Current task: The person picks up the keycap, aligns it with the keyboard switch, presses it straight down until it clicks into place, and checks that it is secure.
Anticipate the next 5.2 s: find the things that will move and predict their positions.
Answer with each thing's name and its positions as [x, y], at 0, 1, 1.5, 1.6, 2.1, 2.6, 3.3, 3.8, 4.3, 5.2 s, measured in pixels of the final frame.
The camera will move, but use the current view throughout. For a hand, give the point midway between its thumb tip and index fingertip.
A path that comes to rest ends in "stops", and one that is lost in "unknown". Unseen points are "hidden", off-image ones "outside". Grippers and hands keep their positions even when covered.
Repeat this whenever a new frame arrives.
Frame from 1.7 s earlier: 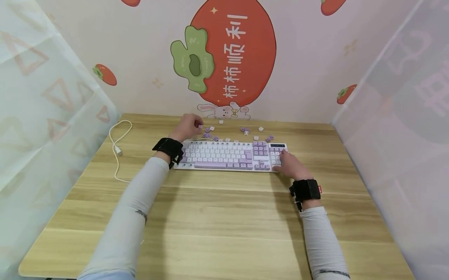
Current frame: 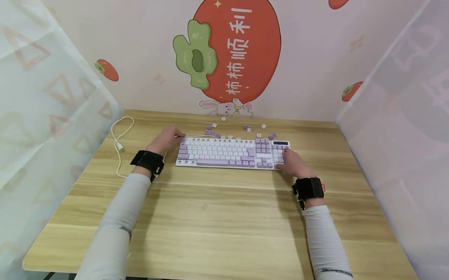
purple keycap: [210, 133] [210, 133] [210, 133] [210, 133] [210, 133] [210, 133] [210, 132] [209, 125] [204, 129] [190, 156]
left hand: [180, 136] [181, 137] [177, 141] [178, 141] [190, 134] [211, 133] [207, 134] [208, 125] [204, 131] [188, 157]

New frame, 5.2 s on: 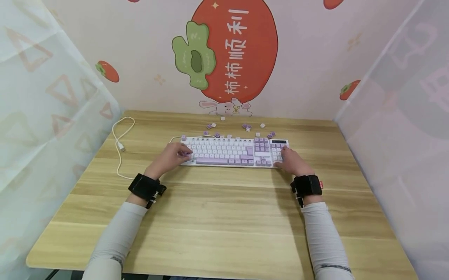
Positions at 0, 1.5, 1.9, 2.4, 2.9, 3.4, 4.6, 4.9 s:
left hand: [188, 156] [184, 161] [185, 162] [181, 162] [182, 169] [184, 162] [202, 136] [202, 133]

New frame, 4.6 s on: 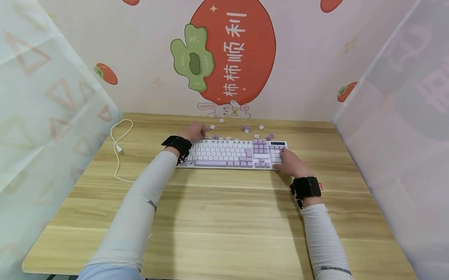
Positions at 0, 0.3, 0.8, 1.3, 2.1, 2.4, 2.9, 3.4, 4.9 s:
purple keycap: [204, 134] [204, 133] [204, 128] [202, 128] [203, 131] [202, 133] [200, 136] [200, 138] [189, 151]
left hand: [201, 137] [201, 135] [204, 129] [203, 127] [202, 131] [202, 132] [204, 138] [204, 140] [191, 152]

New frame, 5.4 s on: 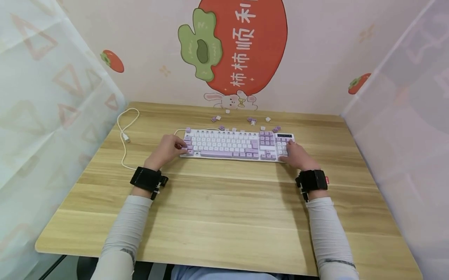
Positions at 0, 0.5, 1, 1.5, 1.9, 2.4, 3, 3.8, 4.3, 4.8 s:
left hand: [184, 151] [182, 152] [180, 156] [178, 159] [183, 151] [201, 128] [206, 124] [208, 119] stops

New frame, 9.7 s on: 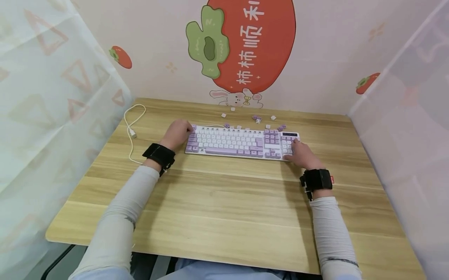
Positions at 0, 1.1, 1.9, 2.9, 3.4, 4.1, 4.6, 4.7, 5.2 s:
purple keycap: [227, 126] [227, 126] [227, 126] [227, 126] [227, 126] [227, 126] [228, 124] [227, 124] [222, 115]
left hand: [188, 131] [188, 131] [191, 131] [187, 134] [187, 133] [227, 123] [225, 125] [225, 126] [223, 117]

